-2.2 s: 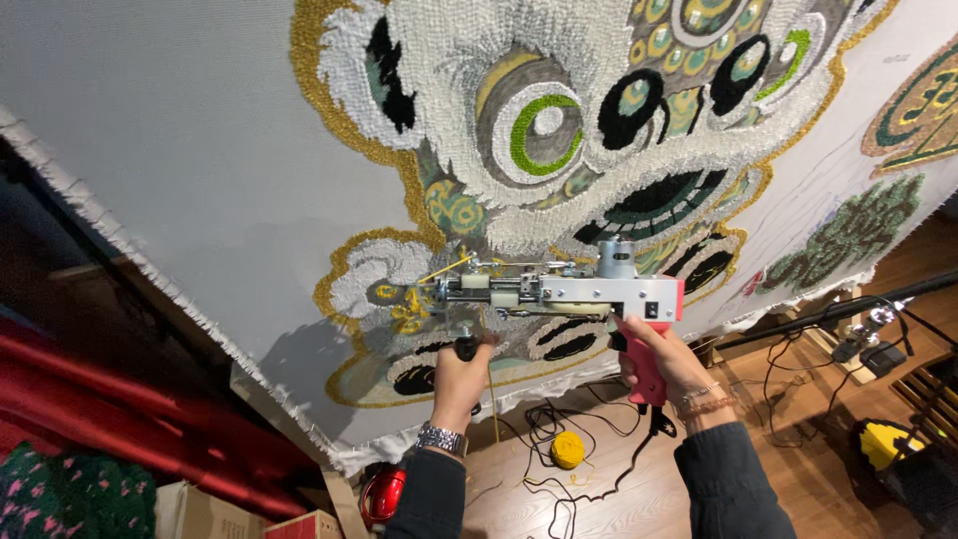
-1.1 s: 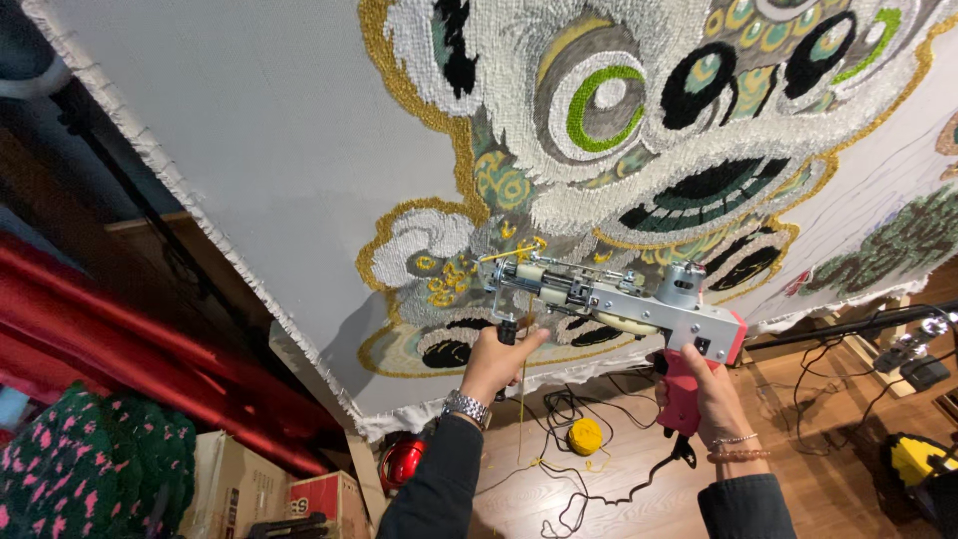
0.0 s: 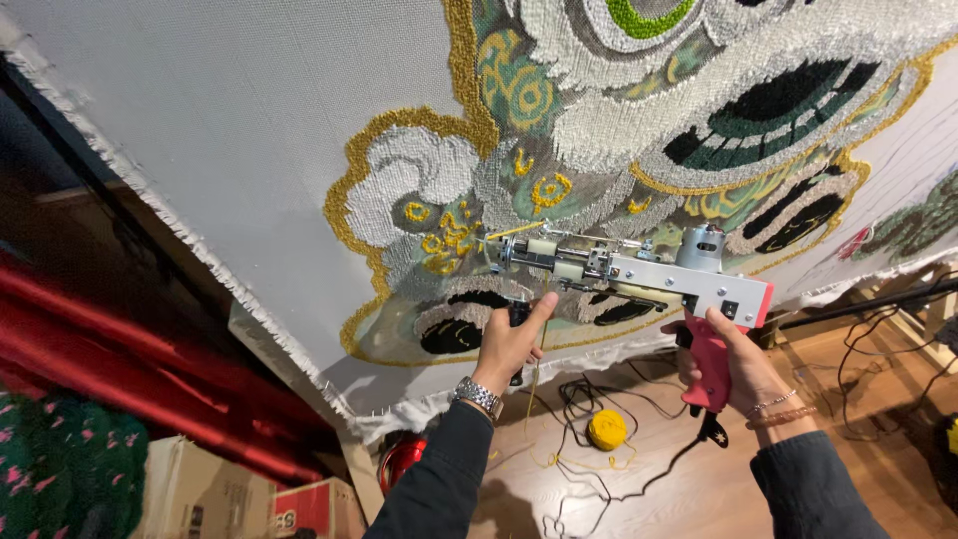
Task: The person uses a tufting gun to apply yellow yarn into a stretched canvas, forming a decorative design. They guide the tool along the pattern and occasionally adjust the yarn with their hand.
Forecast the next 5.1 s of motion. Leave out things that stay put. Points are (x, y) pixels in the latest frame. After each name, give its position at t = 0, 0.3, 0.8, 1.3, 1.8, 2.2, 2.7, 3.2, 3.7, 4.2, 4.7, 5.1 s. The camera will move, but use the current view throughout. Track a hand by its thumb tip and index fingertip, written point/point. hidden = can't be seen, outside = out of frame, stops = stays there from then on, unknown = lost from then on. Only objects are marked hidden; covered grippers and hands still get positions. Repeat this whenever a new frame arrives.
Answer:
silver and pink tufting gun: (647, 280) (659, 253) (663, 240) (660, 226) (654, 221) (638, 218) (607, 214) (604, 205) (606, 206) (652, 211) (660, 224) (652, 215)
left hand: (551, 300)/(546, 329) (563, 277)/(556, 290) (566, 257)/(553, 264) (565, 242)/(553, 251) (558, 238)/(551, 248) (536, 224)/(524, 234) (491, 205)/(476, 202) (481, 199)/(471, 201) (487, 198)/(476, 199) (566, 214)/(567, 201) (565, 235)/(565, 236) (549, 239)/(556, 241)
right hand: (712, 311)/(683, 330) (715, 291)/(700, 309) (708, 283)/(695, 300) (705, 266)/(683, 286) (696, 257)/(684, 280) (657, 258)/(652, 270) (611, 266)/(623, 291) (604, 257)/(617, 277) (604, 262)/(608, 276) (683, 263)/(659, 269) (694, 279)/(661, 285) (685, 270)/(653, 277)

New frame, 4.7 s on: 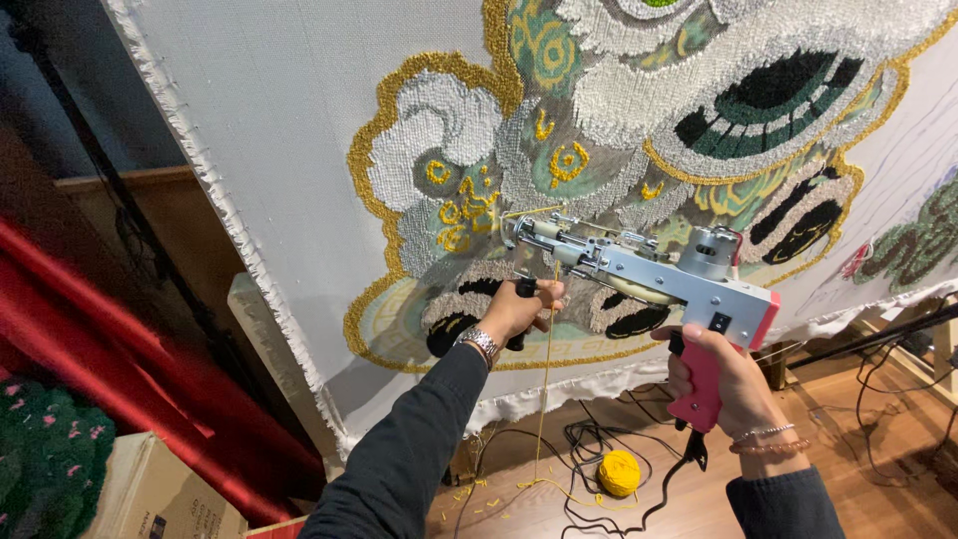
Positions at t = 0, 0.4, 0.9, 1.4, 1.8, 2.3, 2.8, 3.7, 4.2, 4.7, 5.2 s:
silver and pink tufting gun: (653, 279) (645, 270) (622, 256) (598, 253) (601, 253) (607, 251) (632, 263) (640, 292) (642, 288) (630, 281) (603, 273)
left hand: (560, 289)/(559, 292) (544, 295)/(550, 297) (524, 273)/(512, 283) (485, 255)/(463, 251) (481, 253)/(463, 247) (484, 251)/(467, 246) (546, 267)/(540, 252) (552, 296)/(558, 299) (550, 299)/(552, 304) (546, 282)/(550, 288) (515, 262)/(498, 277)
right hand: (691, 330)/(658, 338) (681, 321)/(650, 330) (642, 301)/(624, 313) (607, 296)/(601, 314) (608, 299)/(601, 315) (613, 296)/(602, 313) (661, 316)/(639, 325) (675, 350)/(639, 353) (673, 346)/(637, 351) (656, 336)/(626, 341) (605, 322)/(594, 327)

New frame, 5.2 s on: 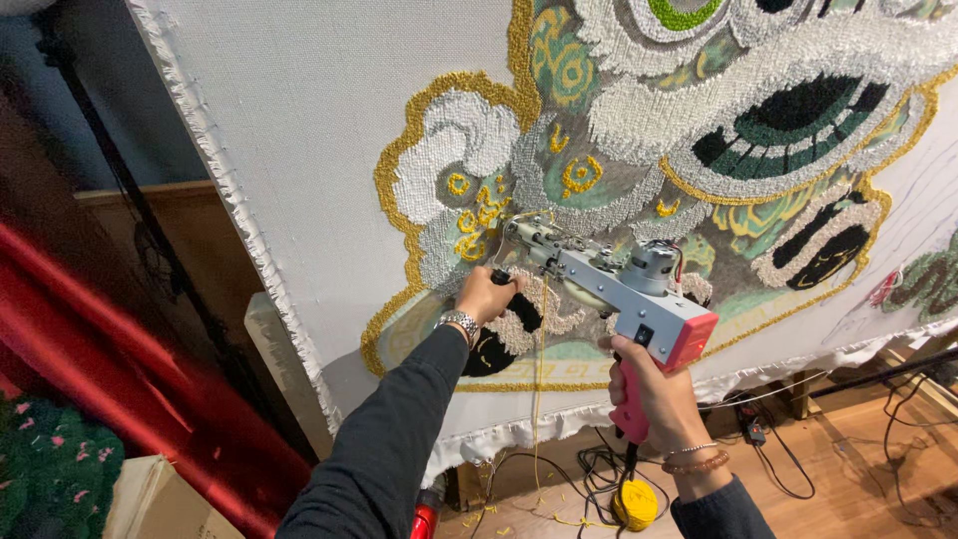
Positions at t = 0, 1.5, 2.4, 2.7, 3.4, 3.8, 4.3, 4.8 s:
silver and pink tufting gun: (617, 293) (662, 310) (655, 330) (666, 334) (656, 343) (646, 343) (638, 345) (629, 341)
left hand: (527, 279)/(510, 294) (578, 300)/(585, 309) (504, 250)/(500, 252) (493, 235)/(485, 234) (507, 268)/(502, 269) (561, 322)/(553, 294) (549, 331)/(540, 331) (540, 335)/(534, 338)
right hand: (618, 342)/(606, 347) (700, 373)/(660, 373) (689, 411)/(657, 405) (698, 416)/(660, 407) (691, 424)/(665, 422) (686, 423)/(638, 418) (675, 419)/(625, 413) (660, 412)/(613, 408)

